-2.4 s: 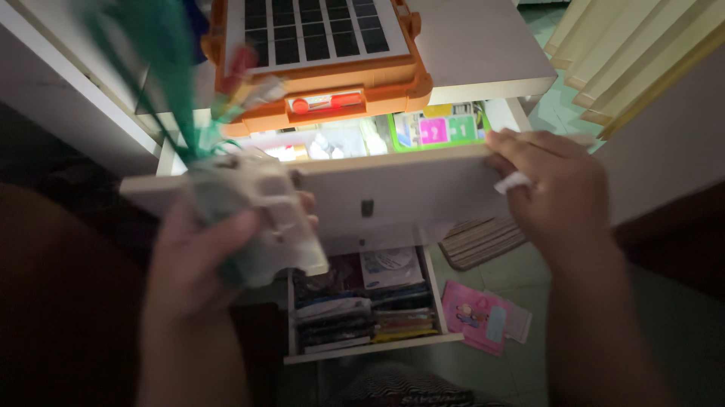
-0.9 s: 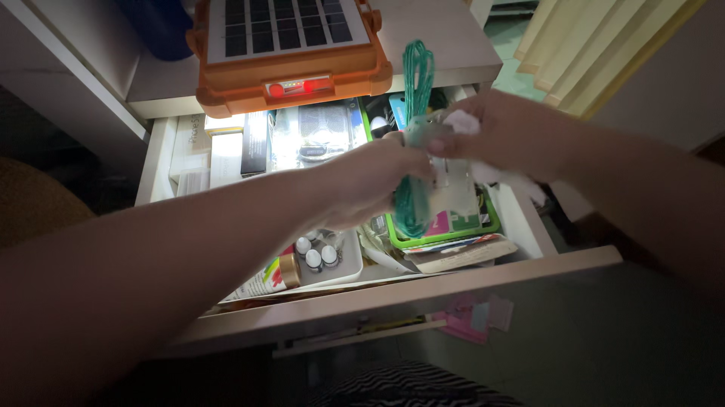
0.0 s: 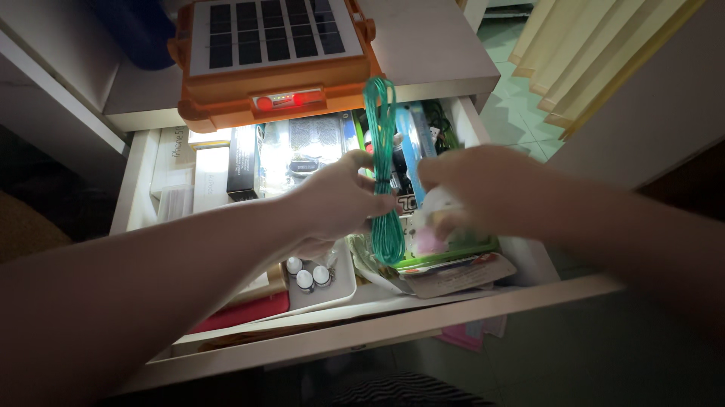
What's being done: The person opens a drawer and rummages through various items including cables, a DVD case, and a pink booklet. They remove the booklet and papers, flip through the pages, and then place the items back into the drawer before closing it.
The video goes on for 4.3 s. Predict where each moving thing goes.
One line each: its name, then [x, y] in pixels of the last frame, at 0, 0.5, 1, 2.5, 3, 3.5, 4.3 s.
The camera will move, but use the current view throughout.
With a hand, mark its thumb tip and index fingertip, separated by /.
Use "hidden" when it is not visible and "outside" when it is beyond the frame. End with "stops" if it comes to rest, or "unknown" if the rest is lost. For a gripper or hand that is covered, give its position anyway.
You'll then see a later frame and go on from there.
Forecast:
white drawer with organizer trays: [346, 266] [346, 266] [346, 266] [329, 238] [322, 170] [299, 148] [299, 148]
coiled green cord: [383, 175] [387, 176] [391, 188] [371, 155] hidden hidden hidden
orange solar lamp: [278, 54] [278, 54] [278, 54] [278, 54] [278, 54] [276, 54] [286, 93]
crumpled white tissue: [436, 203] [407, 141] [402, 159] [475, 244] [452, 114] [394, 102] [396, 134]
left hand: [398, 204]/[382, 167] [402, 187]/[399, 178] [398, 186]/[371, 187] [243, 216]/[229, 118] [244, 164]/[165, 49] [224, 99]/[214, 42] [255, 164]/[232, 100]
right hand: [433, 241]/[429, 193] [386, 164]/[397, 106] [403, 167]/[384, 135] [466, 229]/[452, 218] [428, 139]/[442, 85] [395, 107]/[373, 50] [382, 134]/[383, 107]

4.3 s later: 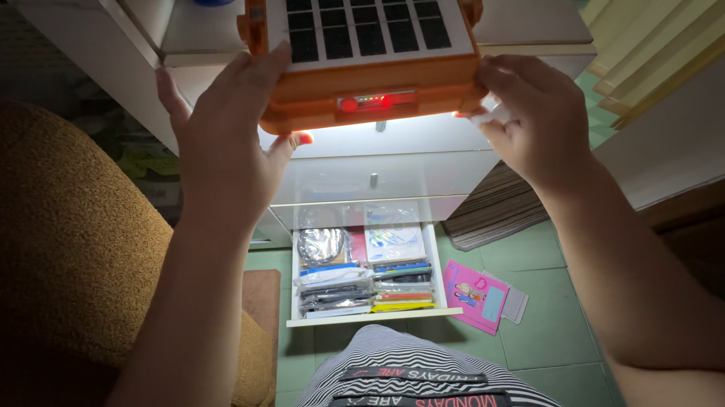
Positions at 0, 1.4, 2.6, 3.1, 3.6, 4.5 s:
orange solar lamp: [368, 51] [370, 106] stops
crumpled white tissue: [489, 111] [496, 128] [389, 263] [428, 296] [453, 311] hidden
left hand: [301, 139]/[282, 54] [299, 142]/[240, 84] [378, 256]/[390, 257] [357, 280]/[353, 275] [367, 301]/[362, 274] [348, 309]/[356, 275]
right hand: [467, 108]/[480, 73] [463, 124]/[499, 73] [394, 258]/[392, 248] [417, 295]/[428, 305] [448, 311]/[442, 295] [396, 298]/[376, 278]

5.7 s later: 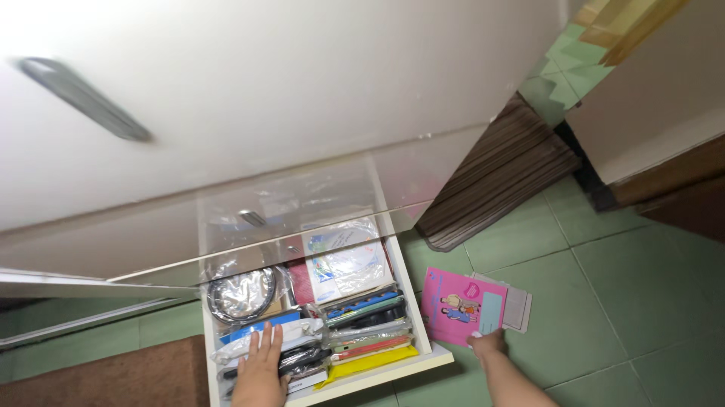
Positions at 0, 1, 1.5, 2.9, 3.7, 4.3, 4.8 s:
crumpled white tissue: [477, 336] [495, 373] [443, 400] [399, 399] [374, 392] [375, 394] [378, 385]
pink booklet: [464, 309] [473, 321] [442, 304] [331, 360] [304, 367] [302, 361] [307, 357]
left hand: [289, 380]/[277, 326] [285, 385]/[274, 328] [375, 384]/[357, 335] [262, 357]/[298, 331] [273, 339]/[315, 317] [281, 338]/[317, 318] [274, 342]/[311, 318]
right hand: [464, 335]/[498, 324] [483, 342]/[486, 345] [454, 372]/[455, 353] [374, 352]/[357, 354] [361, 355]/[337, 345] [360, 354]/[339, 346] [367, 338]/[345, 334]

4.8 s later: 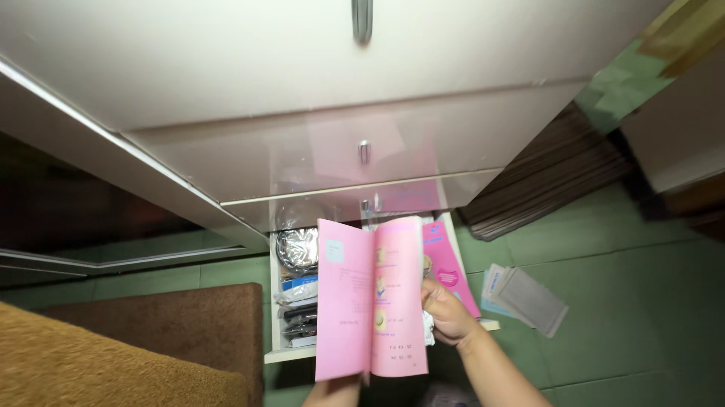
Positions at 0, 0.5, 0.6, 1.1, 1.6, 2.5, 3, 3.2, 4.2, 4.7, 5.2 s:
crumpled white tissue: [428, 328] [437, 339] [438, 343] [451, 343] [453, 356] hidden hidden [463, 366] [517, 357] [539, 354] [571, 391]
pink booklet: [370, 300] [346, 304] [343, 303] [338, 289] [335, 299] [340, 301] [348, 299] [341, 302] [352, 301] [459, 281] [509, 324]
pink booklet: [446, 269] [446, 269] [446, 269] [446, 269] [446, 269] [446, 269] [446, 269] [446, 269] [446, 269] [446, 269] [421, 296]
left hand: [350, 279]/[377, 268] [305, 282]/[345, 259] [300, 285]/[343, 259] [292, 276]/[337, 250] [306, 286]/[351, 260] [294, 288]/[328, 258] [301, 292]/[330, 261] [305, 291]/[333, 260] [321, 283]/[335, 260] [346, 299]/[352, 304] [405, 311]/[395, 303]
right hand: [422, 290]/[401, 287] [422, 288]/[411, 302] [422, 286]/[417, 303] [428, 280]/[408, 282] [430, 294]/[400, 283] [446, 289]/[398, 288] [443, 293]/[398, 286] [449, 290]/[395, 290] [452, 291]/[397, 300] [498, 300]/[487, 272] [549, 338]/[537, 322]

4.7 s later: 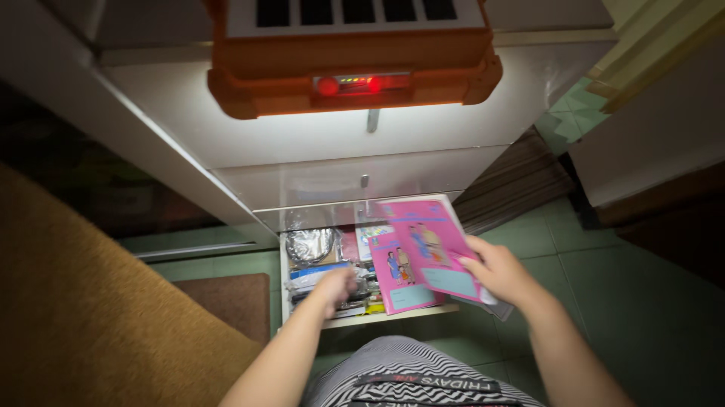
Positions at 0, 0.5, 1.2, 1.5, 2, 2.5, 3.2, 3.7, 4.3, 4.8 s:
crumpled white tissue: [487, 295] [517, 333] [453, 307] [469, 299] [477, 307] [468, 321] hidden hidden hidden [504, 278]
pink booklet: [436, 249] [476, 288] [417, 269] [409, 258] [408, 259] [424, 282] [394, 286] [381, 290] [376, 289] [405, 258]
pink booklet: [399, 275] [407, 270] [385, 270] [374, 277] [405, 306] [437, 337] hidden hidden hidden hidden
gray card: [498, 289] [498, 289] [498, 289] [498, 289] [498, 289] [498, 289] [498, 289] [507, 301] [500, 330] [472, 278]
light blue card: hidden hidden hidden hidden hidden hidden [478, 287] [478, 287] [489, 286] [462, 232]
white folded medical card: hidden hidden [474, 272] [474, 272] [474, 272] [474, 272] [474, 272] [474, 272] [502, 289] [489, 221]
left hand: [352, 271]/[356, 276] [397, 283]/[389, 278] [387, 275]/[391, 263] [383, 270]/[381, 256] [381, 265]/[383, 255] [401, 288]/[401, 278] [380, 293]/[375, 275] [369, 286]/[370, 269] [364, 284]/[370, 272] [389, 267]/[395, 258]
right hand: [462, 260]/[456, 242] [503, 296]/[497, 287] [437, 281]/[441, 257] [461, 271]/[460, 258] [467, 281]/[458, 285] [446, 297]/[434, 291] [489, 309]/[496, 289] [493, 293]/[501, 273] [497, 314]/[512, 303] [488, 265]/[488, 255]

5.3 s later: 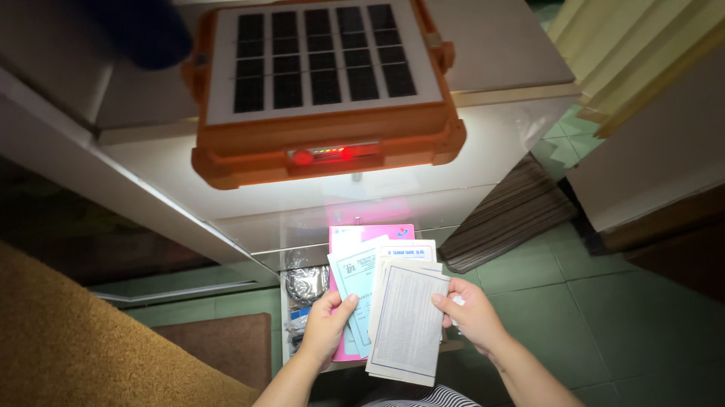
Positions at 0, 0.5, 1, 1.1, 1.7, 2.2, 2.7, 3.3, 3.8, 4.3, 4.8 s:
crumpled white tissue: [458, 303] [500, 300] [442, 314] [462, 307] [475, 281] [437, 313] [430, 339] hidden hidden hidden hidden
pink booklet: [357, 243] [356, 260] [362, 255] [358, 252] [362, 256] [358, 257] [357, 257] [377, 257] [384, 256] stops
gray card: [408, 322] [456, 320] [388, 340] [407, 312] [432, 300] hidden hidden hidden hidden hidden hidden
light blue card: [356, 288] [356, 322] [333, 339] [334, 339] [327, 338] [322, 306] hidden hidden [386, 264] stops
white folded medical card: [404, 254] [430, 254] [356, 284] [354, 303] [369, 329] [368, 329] [364, 330] [349, 336] [348, 343] stops
left hand: [353, 298]/[362, 300] [336, 315]/[344, 316] [341, 310]/[355, 313] [336, 309]/[351, 311] [335, 313]/[350, 311] [338, 316]/[352, 313] [339, 314]/[355, 312] [330, 322]/[363, 305] [340, 327]/[362, 310] [334, 326]/[365, 312] [327, 325]/[361, 308]
right hand: [435, 297]/[434, 298] [476, 294]/[475, 286] [420, 311]/[419, 301] [440, 298]/[439, 287] [449, 279]/[449, 271] [408, 309]/[412, 291] [405, 338]/[398, 309] [364, 401]/[342, 372] outside/[338, 385] stops

